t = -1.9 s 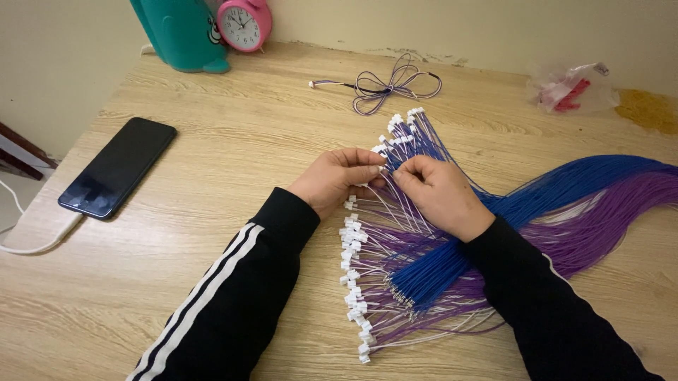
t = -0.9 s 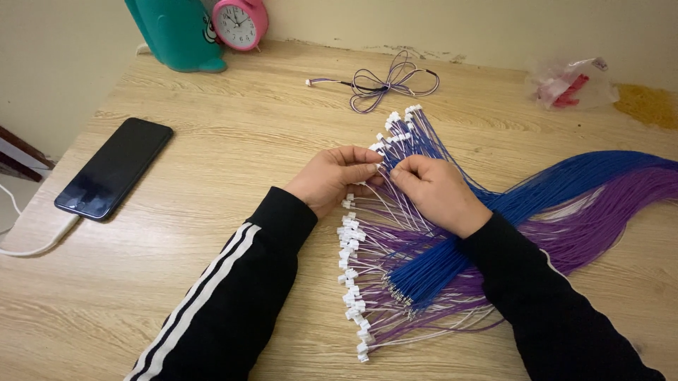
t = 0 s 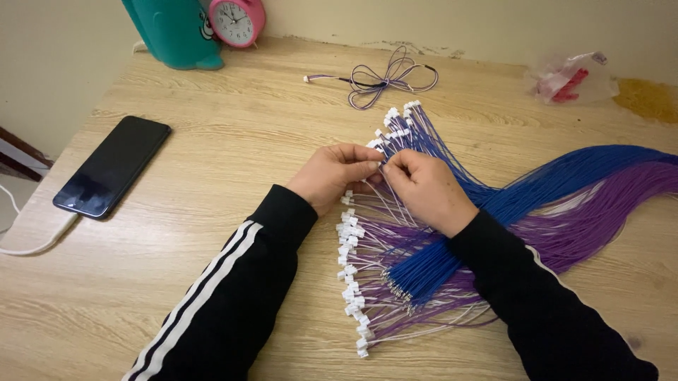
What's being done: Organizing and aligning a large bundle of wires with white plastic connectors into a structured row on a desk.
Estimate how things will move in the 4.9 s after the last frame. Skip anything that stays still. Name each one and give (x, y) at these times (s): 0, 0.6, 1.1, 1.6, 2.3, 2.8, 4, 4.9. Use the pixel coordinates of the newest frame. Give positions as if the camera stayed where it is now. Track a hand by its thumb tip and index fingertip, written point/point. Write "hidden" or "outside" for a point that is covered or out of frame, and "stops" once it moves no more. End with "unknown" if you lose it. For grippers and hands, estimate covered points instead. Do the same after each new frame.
left hand: (377, 166)/(381, 157) (381, 161)/(374, 159) (373, 181)/(377, 164) (375, 164)/(381, 157) (372, 172)/(377, 155) (370, 172)/(378, 157) (382, 162)/(378, 158) (373, 163)/(378, 155)
right hand: (389, 169)/(388, 175) (399, 262)/(401, 247) (393, 180)/(387, 179) (392, 167)/(391, 166) (391, 176)/(394, 174) (390, 174)/(392, 174) (380, 179)/(369, 172) (387, 170)/(386, 170)

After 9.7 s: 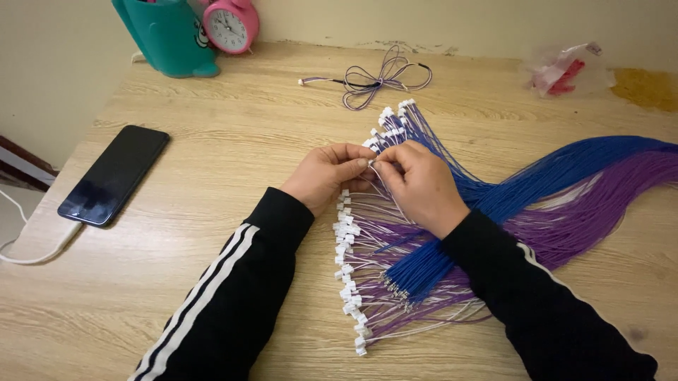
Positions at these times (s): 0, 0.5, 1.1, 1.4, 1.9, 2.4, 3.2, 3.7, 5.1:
right hand: (382, 163)/(380, 163) (390, 256)/(396, 243) (393, 236)/(401, 227) (380, 180)/(375, 177) (389, 166)/(387, 167) (383, 171)/(385, 162) (385, 166)/(387, 162) (388, 165)/(388, 170) (386, 167)/(389, 176)

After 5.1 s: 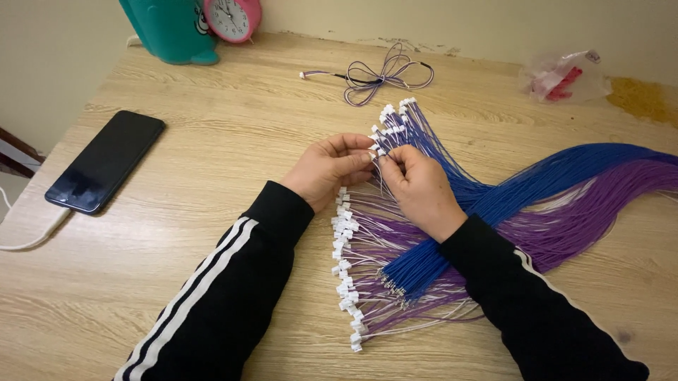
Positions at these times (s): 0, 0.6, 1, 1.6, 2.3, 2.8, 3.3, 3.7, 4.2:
bundle of blue wires with white connectors: (406, 131) (406, 131) (406, 131) (438, 118) (417, 123) stops
small bunch of white and purple wires with connectors: (377, 155) (377, 156) (366, 157) (401, 132) hidden hidden hidden hidden hidden
white and purple wire with connector: hidden hidden hidden (361, 174) (359, 168) (369, 156) stops
left hand: (371, 158)/(370, 142) (373, 160)/(372, 145) (363, 153)/(363, 138) (359, 179)/(363, 170) (357, 163)/(357, 160) (364, 157)/(369, 144) (365, 158)/(373, 140) (365, 159)/(373, 143) (369, 163)/(375, 144)
right hand: (385, 162)/(387, 171) (385, 155)/(385, 158) (370, 169)/(363, 166) (406, 142)/(401, 140) (385, 167)/(381, 154) (388, 160)/(387, 158) (385, 161)/(388, 159) (383, 162)/(387, 158) (382, 162)/(385, 163)

